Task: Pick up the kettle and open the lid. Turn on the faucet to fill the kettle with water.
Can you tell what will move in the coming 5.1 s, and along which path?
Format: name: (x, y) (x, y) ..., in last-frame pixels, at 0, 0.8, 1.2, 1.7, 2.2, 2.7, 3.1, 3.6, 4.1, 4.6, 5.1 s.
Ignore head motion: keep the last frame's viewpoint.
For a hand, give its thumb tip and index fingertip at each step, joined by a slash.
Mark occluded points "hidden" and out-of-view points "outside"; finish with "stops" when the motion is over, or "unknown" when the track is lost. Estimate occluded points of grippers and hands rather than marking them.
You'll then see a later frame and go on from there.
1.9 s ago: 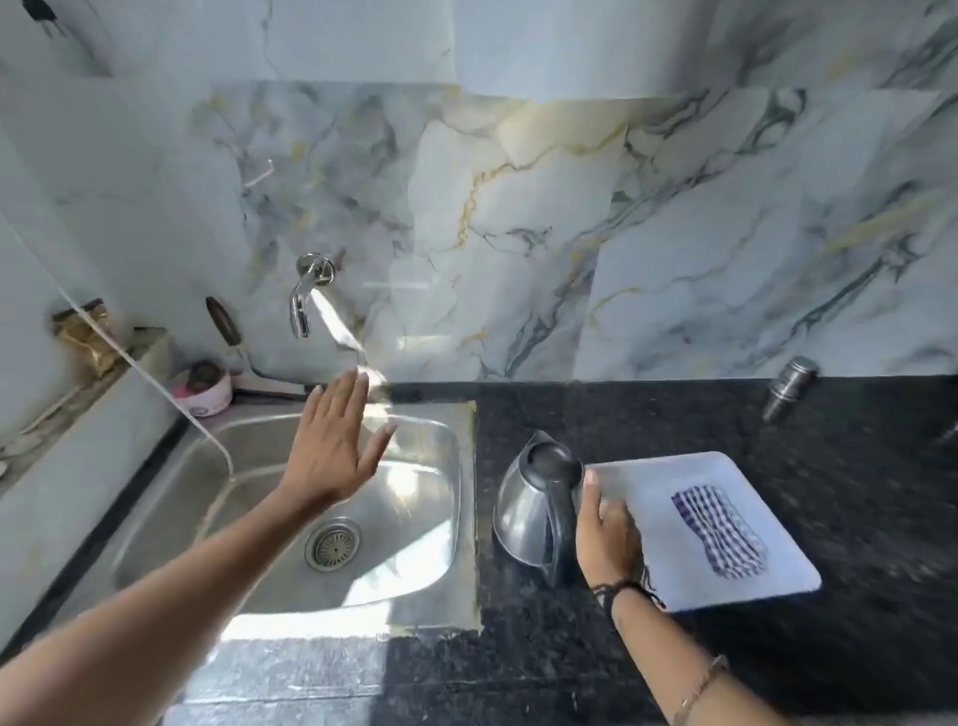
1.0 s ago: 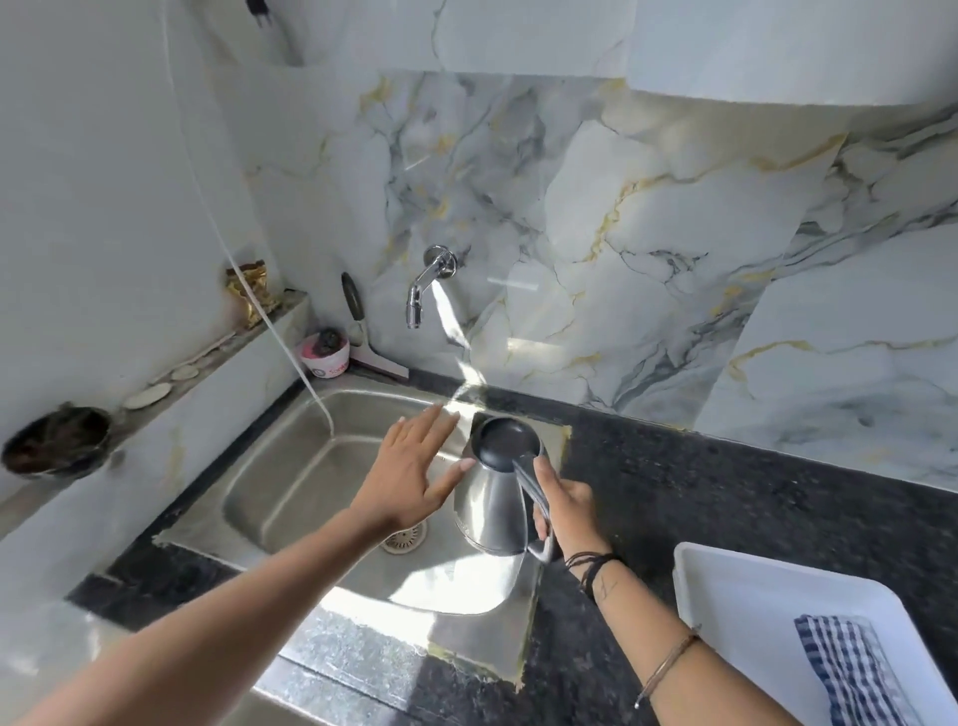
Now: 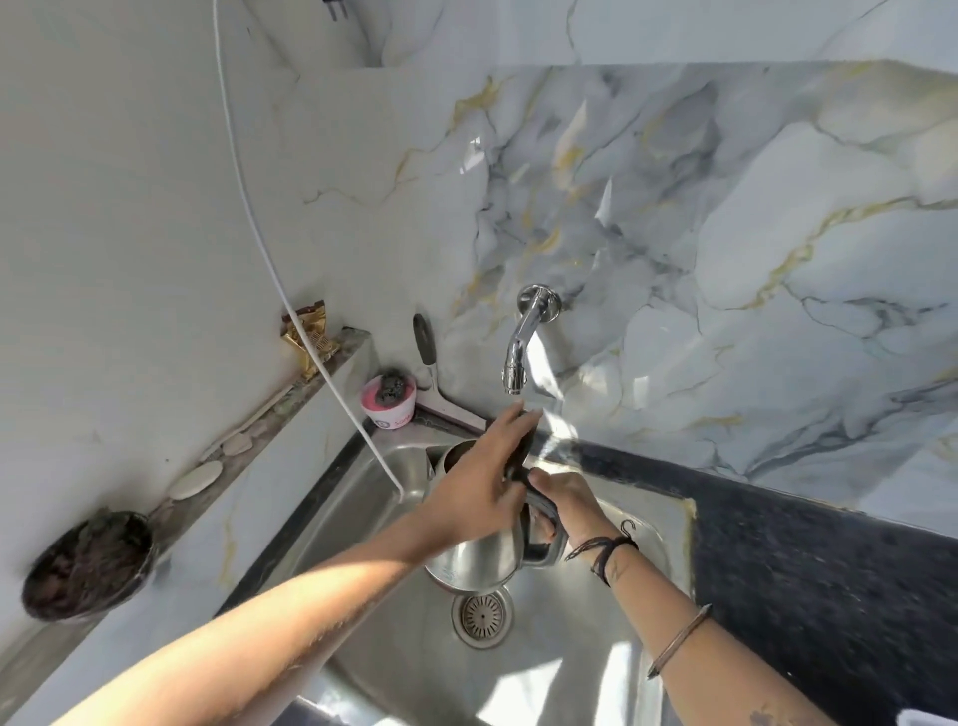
steel kettle with black handle and hinged lid: (482, 527) (521, 521) (532, 532) (531, 513) (517, 479) (506, 466) (507, 473) (508, 481) (512, 486) stops
left hand: (514, 483)/(537, 408) (533, 486)/(536, 404) (564, 503)/(573, 426) (496, 413)/(472, 397) (536, 380)/(503, 382) (517, 385)/(511, 386) (498, 354)/(487, 328) (467, 365)/(448, 315) (474, 375)/(454, 323) (481, 382)/(464, 332) (476, 383)/(460, 331)
right hand: (517, 475)/(532, 509) (540, 485)/(549, 463) (538, 476)/(574, 484) (552, 475)/(575, 491) (538, 450)/(560, 460) (529, 431)/(548, 446) (533, 436)/(549, 450) (534, 442)/(550, 457) (533, 443)/(552, 454) (533, 445)/(554, 462) (533, 446)/(553, 462)

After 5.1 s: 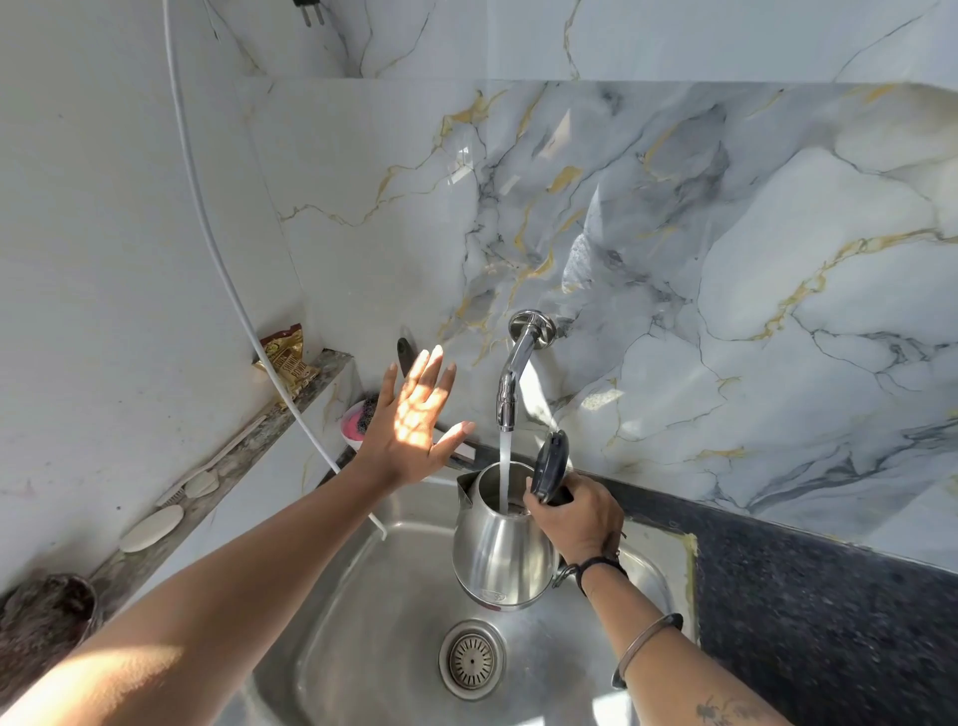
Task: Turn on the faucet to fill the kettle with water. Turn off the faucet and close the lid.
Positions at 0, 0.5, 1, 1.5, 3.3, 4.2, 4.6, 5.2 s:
steel kettle with black handle and hinged lid: (504, 539) (505, 538) (507, 541) (509, 541) (512, 542) (597, 657) (734, 691) outside
left hand: (466, 422)/(448, 363) (468, 420)/(455, 363) (467, 421)/(451, 362) (479, 421)/(466, 368) (516, 423)/(512, 414) (664, 492)/(643, 456) (794, 542)/(818, 518) outside
right hand: (527, 488)/(549, 505) (525, 485)/(548, 503) (528, 486)/(548, 502) (529, 486)/(553, 502) (523, 489)/(557, 497) (613, 623)/(640, 549) (830, 707)/(871, 636) outside

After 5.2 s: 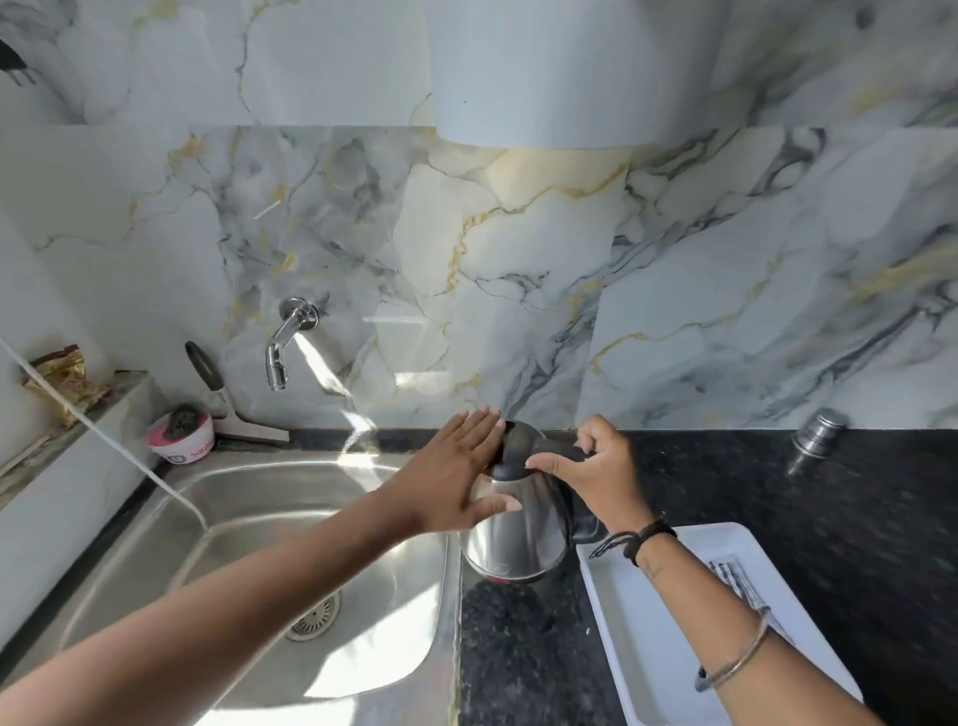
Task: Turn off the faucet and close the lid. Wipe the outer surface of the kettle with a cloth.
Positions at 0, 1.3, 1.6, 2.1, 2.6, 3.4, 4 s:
steel kettle with black handle and hinged lid: (516, 509) (520, 597) stops
blue and white checkered cloth: (739, 587) (739, 587) (730, 593) (724, 574) (585, 558) (568, 619) (610, 612)
left hand: (518, 498)/(501, 415) (521, 555)/(514, 504) (548, 630)/(512, 511) (539, 594)/(550, 528) (547, 612)/(553, 533) (462, 640)/(558, 533) (487, 619)/(567, 575)
right hand: (530, 456)/(591, 451) (631, 582)/(644, 592) (685, 612)/(716, 572) (722, 593)/(728, 556) (602, 558)/(567, 557) (566, 626)/(595, 600) (631, 608)/(623, 584)

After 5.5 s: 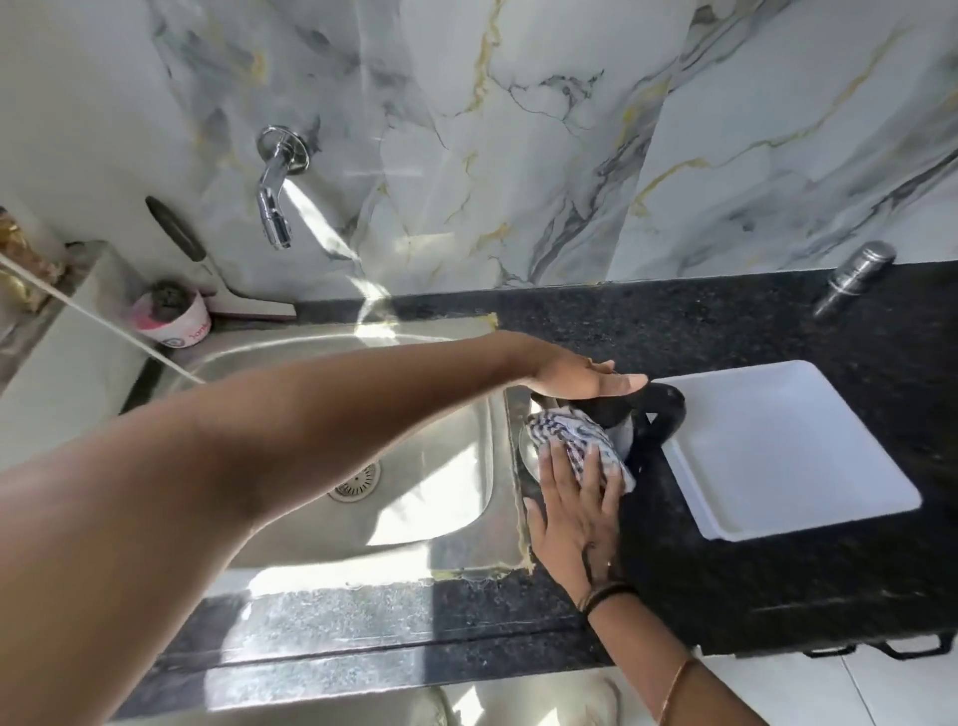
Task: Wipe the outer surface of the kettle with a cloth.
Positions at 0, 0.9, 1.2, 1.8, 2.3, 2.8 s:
steel kettle with black handle and hinged lid: (587, 434) (593, 429) (598, 425) (617, 436) (617, 436) (606, 427)
blue and white checkered cloth: (576, 443) (582, 475) (583, 438) (780, 469) (765, 431) (800, 446)
left hand: (640, 383)/(630, 372) (639, 400)/(614, 371) (623, 392)/(612, 368) (651, 404)/(619, 372) (647, 416)/(609, 362) (617, 419)/(583, 421)
right hand: (527, 504)/(545, 447) (616, 513)/(577, 487) (583, 490)/(567, 439) (781, 492)/(748, 447) (739, 485)/(733, 433) (639, 437)/(658, 425)

